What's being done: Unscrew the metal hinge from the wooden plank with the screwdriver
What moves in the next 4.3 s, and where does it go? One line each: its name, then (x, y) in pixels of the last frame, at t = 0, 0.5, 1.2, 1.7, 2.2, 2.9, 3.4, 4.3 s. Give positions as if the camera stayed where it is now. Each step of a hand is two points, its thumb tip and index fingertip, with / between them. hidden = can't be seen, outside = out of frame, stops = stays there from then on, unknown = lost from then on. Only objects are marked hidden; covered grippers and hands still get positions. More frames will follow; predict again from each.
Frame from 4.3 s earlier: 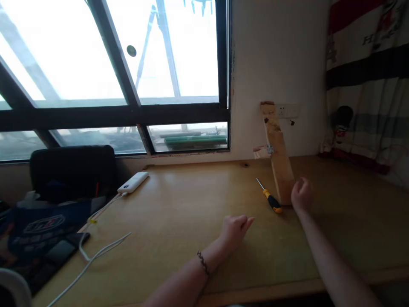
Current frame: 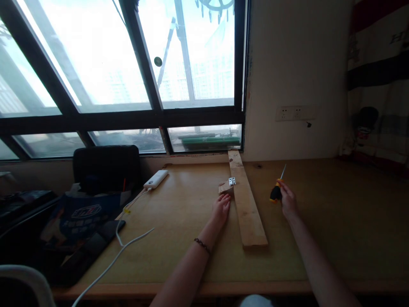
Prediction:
yellow and black screwdriver: (277, 188) (283, 184) (248, 157) (248, 159) (247, 159) (243, 160) (242, 160) (246, 162)
small wooden block: (224, 188) (223, 184) (222, 183) stops
left hand: (229, 199)/(225, 194) (226, 184)/(226, 181) (231, 182)/(232, 180) (231, 182)/(233, 180) (231, 182)/(233, 181) (231, 182)/(230, 180) (231, 182)/(231, 180) (230, 182)/(227, 184)
right hand: (280, 187)/(278, 181) (275, 186)/(279, 182) (242, 159)/(244, 164) (242, 161)/(244, 166) (240, 161)/(243, 166) (239, 166)/(243, 165) (237, 165)/(241, 163) (239, 162)/(245, 165)

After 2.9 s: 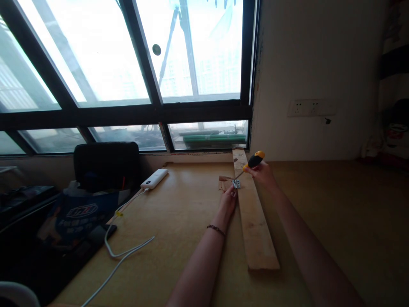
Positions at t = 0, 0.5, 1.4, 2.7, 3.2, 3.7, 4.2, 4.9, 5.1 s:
right hand: (245, 169)/(249, 167) (243, 168)/(247, 165) (246, 164)/(252, 168) (247, 163)/(255, 157) (247, 164)/(255, 153) unknown

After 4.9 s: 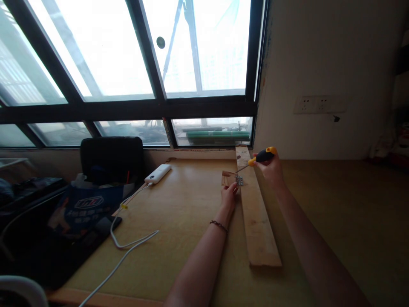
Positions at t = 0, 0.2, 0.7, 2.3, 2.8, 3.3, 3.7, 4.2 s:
yellow and black screwdriver: (258, 159) (261, 157) (258, 161) (259, 162) (272, 197) (266, 187) stops
right hand: (253, 160)/(263, 153) (254, 159)/(265, 151) (251, 163)/(261, 155) (265, 165)/(266, 155) (275, 200)/(265, 200) (267, 193)/(262, 180) (237, 190)/(239, 170) (237, 188)/(239, 175)

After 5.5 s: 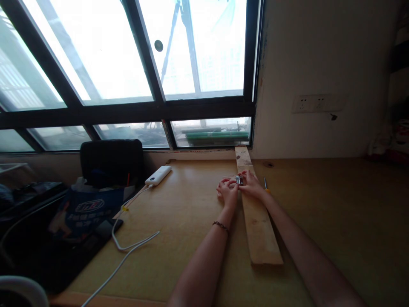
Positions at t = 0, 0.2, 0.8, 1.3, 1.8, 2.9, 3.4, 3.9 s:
small dark screw: hidden hidden hidden hidden hidden (223, 175) (209, 183) (198, 189)
left hand: (237, 184)/(236, 183) (237, 184)/(237, 183) (237, 184)/(237, 183) (237, 183)/(238, 182) (237, 183)/(237, 182) (223, 176)/(223, 175) (200, 187)/(197, 190) unknown

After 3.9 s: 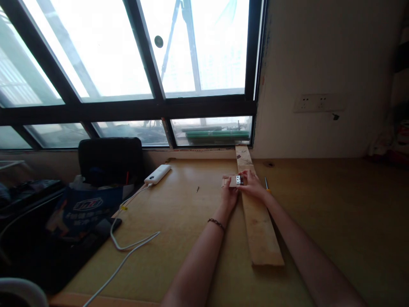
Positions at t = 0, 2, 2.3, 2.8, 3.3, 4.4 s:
small wooden block: hidden (228, 180) (228, 179) (229, 180) (229, 180) (187, 185)
right hand: (238, 187)/(242, 175) (238, 177)/(238, 177) stops

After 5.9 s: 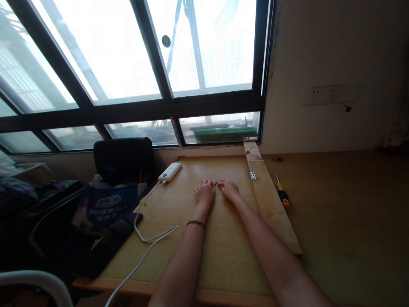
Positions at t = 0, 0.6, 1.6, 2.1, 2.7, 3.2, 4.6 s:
yellow and black screwdriver: (282, 193) (282, 193) (282, 193) (286, 190) (287, 152) (277, 147) (272, 150)
left hand: (214, 186)/(213, 186) (215, 185)/(216, 185) (238, 191)/(234, 197) (248, 173)/(251, 178) (254, 173)/(255, 175) stops
right hand: (221, 186)/(217, 186) (221, 186)/(217, 186) (284, 186)/(280, 184) (282, 189)/(277, 186) (284, 154)/(283, 144) (270, 145)/(272, 151) (262, 153)/(267, 151)

